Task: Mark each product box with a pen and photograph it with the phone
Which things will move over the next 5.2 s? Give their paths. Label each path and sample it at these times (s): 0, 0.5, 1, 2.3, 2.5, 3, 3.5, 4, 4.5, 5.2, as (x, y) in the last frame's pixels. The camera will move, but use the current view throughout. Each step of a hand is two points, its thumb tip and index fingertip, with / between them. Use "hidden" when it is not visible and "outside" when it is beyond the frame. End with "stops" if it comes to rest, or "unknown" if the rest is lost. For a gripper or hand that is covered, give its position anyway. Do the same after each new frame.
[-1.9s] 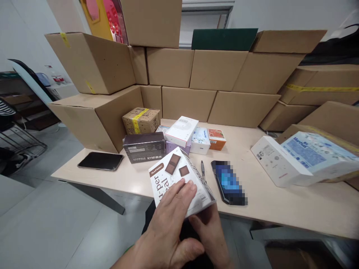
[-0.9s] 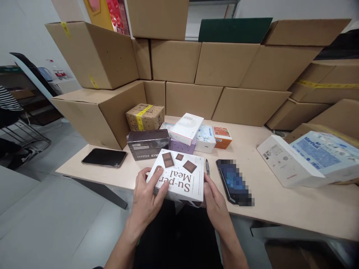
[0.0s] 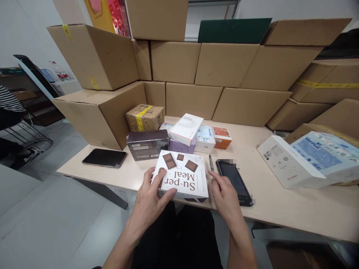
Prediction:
white Su-per Meal chocolate box: (181, 175) (193, 176) (187, 172) (186, 171) (186, 171) (187, 175) (177, 175) (186, 172) (192, 170) (183, 169)
pen: (211, 166) (252, 191) (211, 167) (206, 167) (208, 167) (244, 179) (206, 174) hidden hidden hidden
rugged black phone: (235, 182) (235, 182) (235, 182) (235, 182) (235, 182) (235, 182) (235, 182) (227, 178) (228, 177) (200, 179)
left hand: (171, 187)/(166, 171) (181, 192)/(179, 177) (200, 192)/(198, 179) (200, 191)/(197, 179) (200, 192)/(198, 179) (195, 195)/(191, 181) (182, 194)/(179, 181) (195, 190)/(191, 177) (203, 188)/(198, 175) (183, 183)/(188, 174)
right hand: (215, 180)/(209, 171) (239, 186)/(245, 183) (202, 164)/(202, 162) (198, 164)/(196, 168) (200, 164)/(197, 167) (231, 169)/(230, 162) (213, 183)/(203, 169) (223, 185)/(237, 172) (224, 187)/(240, 176) (196, 190)/(215, 172)

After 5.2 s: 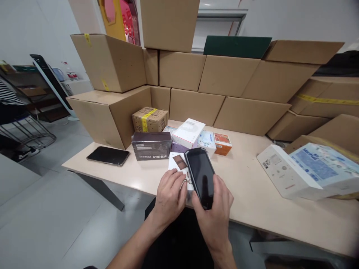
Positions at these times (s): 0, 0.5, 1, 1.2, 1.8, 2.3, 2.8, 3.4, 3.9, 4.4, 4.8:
white Su-per Meal chocolate box: (184, 170) (180, 165) (180, 164) (180, 164) (180, 164) (179, 164) (192, 173) (192, 173) (190, 173) (226, 194) (278, 144)
rugged black phone: (201, 176) (196, 174) (197, 175) (197, 175) (197, 175) (197, 175) (239, 182) (235, 186) (239, 188) stops
left hand: (184, 184)/(189, 176) (182, 183)/(186, 166) (182, 183)/(186, 166) (182, 183)/(186, 166) (182, 184)/(186, 166) (182, 183)/(185, 166) (182, 184)/(185, 167) (173, 178)/(171, 165) (171, 179)/(172, 167) (189, 197)/(190, 170) (191, 183)/(191, 169)
right hand: (195, 191)/(215, 175) (191, 191)/(208, 175) (192, 191)/(209, 176) (192, 191)/(209, 176) (191, 190)/(209, 175) (191, 191)/(211, 176) (226, 191)/(257, 180) (228, 192)/(245, 185) (215, 191)/(211, 180) (248, 217)/(239, 191) (277, 163)/(303, 163)

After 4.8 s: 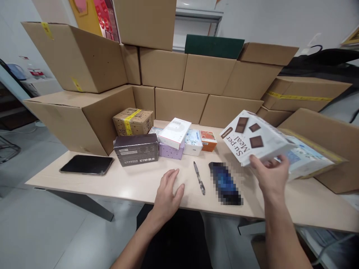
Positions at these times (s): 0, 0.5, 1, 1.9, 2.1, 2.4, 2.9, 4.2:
white Su-per Meal chocolate box: (255, 140) (230, 139) stops
flat white power bank box: (252, 167) (252, 167) (263, 160) (172, 178) (172, 176) (173, 176) (173, 175) (179, 172)
left hand: (180, 185)/(179, 170) (181, 187)/(182, 173) (181, 187)/(183, 174) (150, 172)/(146, 164) (148, 172)/(146, 164) (147, 172)/(147, 164) (148, 177)/(148, 164) (152, 178)/(150, 165)
right hand: (255, 156)/(275, 153) (231, 153)/(244, 148) (269, 168)/(285, 166) (195, 182)/(197, 173) (192, 187)/(193, 175) (187, 191)/(192, 174) (188, 189)/(191, 176) (199, 181)/(208, 168)

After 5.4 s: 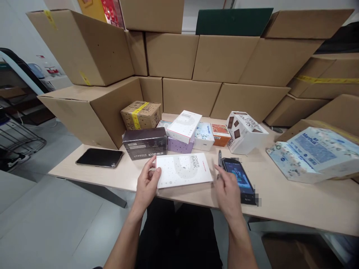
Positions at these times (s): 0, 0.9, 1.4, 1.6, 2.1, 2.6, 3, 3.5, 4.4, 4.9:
pen: (220, 162) (209, 169) (202, 169) (200, 168) (198, 168) (231, 178) (213, 171) (216, 174) stops
rugged black phone: (241, 179) (241, 179) (241, 179) (241, 179) (241, 179) (241, 179) (241, 179) (236, 179) (194, 175) (193, 176)
flat white power bank box: (183, 170) (186, 176) (190, 175) (190, 176) (190, 175) (192, 175) (187, 172) (187, 173) (181, 169) (179, 169)
left hand: (159, 168)/(155, 156) (190, 187)/(191, 177) (190, 186)/(191, 176) (190, 186)/(190, 175) (190, 186)/(190, 175) (191, 188)/(188, 176) (185, 183)/(183, 172) (186, 183)/(183, 173) (179, 180)/(183, 170) (178, 180)/(181, 166)
right hand: (220, 177)/(215, 166) (196, 163)/(197, 164) (192, 164)/(191, 168) (191, 164)/(190, 168) (190, 165)/(189, 169) (219, 166)/(219, 159) (222, 180)/(211, 164) (230, 183)/(251, 172) (189, 188)/(207, 171) (188, 189)/(205, 174)

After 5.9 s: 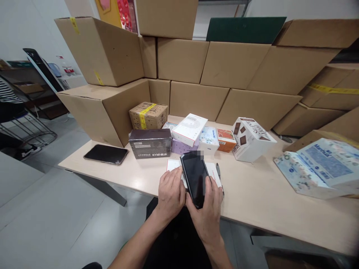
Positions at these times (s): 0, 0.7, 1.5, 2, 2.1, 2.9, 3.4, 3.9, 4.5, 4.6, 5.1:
rugged black phone: (196, 178) (245, 184) (250, 192) stops
flat white power bank box: (182, 170) (194, 177) (202, 181) (262, 179) (274, 151) (235, 128) stops
blue floral tissue pack: (330, 163) (330, 163) (330, 163) (330, 163) (330, 163) (330, 163) (340, 164) (275, 166) (190, 168) stops
left hand: (180, 183)/(185, 167) (181, 182)/(186, 169) (184, 199)/(187, 169) (185, 183)/(187, 162) (192, 183)/(192, 169) (192, 184)/(194, 173) (194, 185)/(198, 179) (185, 175)/(187, 169) (166, 166)/(169, 157) (166, 167)/(171, 158) (165, 168)/(167, 164)
right hand: (190, 191)/(207, 177) (235, 193)/(266, 184) (228, 206)/(235, 184) (270, 208)/(284, 197) (280, 183)/(291, 175) (268, 145)/(280, 139) (337, 167)/outside unknown

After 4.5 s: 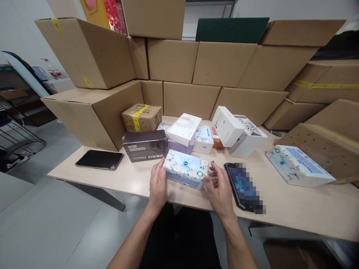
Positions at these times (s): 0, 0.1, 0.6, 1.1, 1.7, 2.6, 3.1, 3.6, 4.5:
pen: (213, 165) (213, 165) (213, 165) (213, 165) (216, 177) (246, 180) (211, 159) (204, 156) (210, 157)
left hand: (162, 168)/(165, 158) (162, 169)/(167, 159) (162, 170)/(164, 166) (168, 171)/(165, 162) (169, 183)/(166, 162) (182, 182)/(181, 169) (185, 184)/(189, 171) stops
right hand: (204, 177)/(209, 163) (204, 176)/(206, 165) (205, 180)/(206, 171) (203, 180)/(205, 171) (214, 180)/(217, 167) (234, 172)/(239, 167) (193, 157)/(193, 156) (192, 156)/(191, 161) (197, 156)/(196, 159)

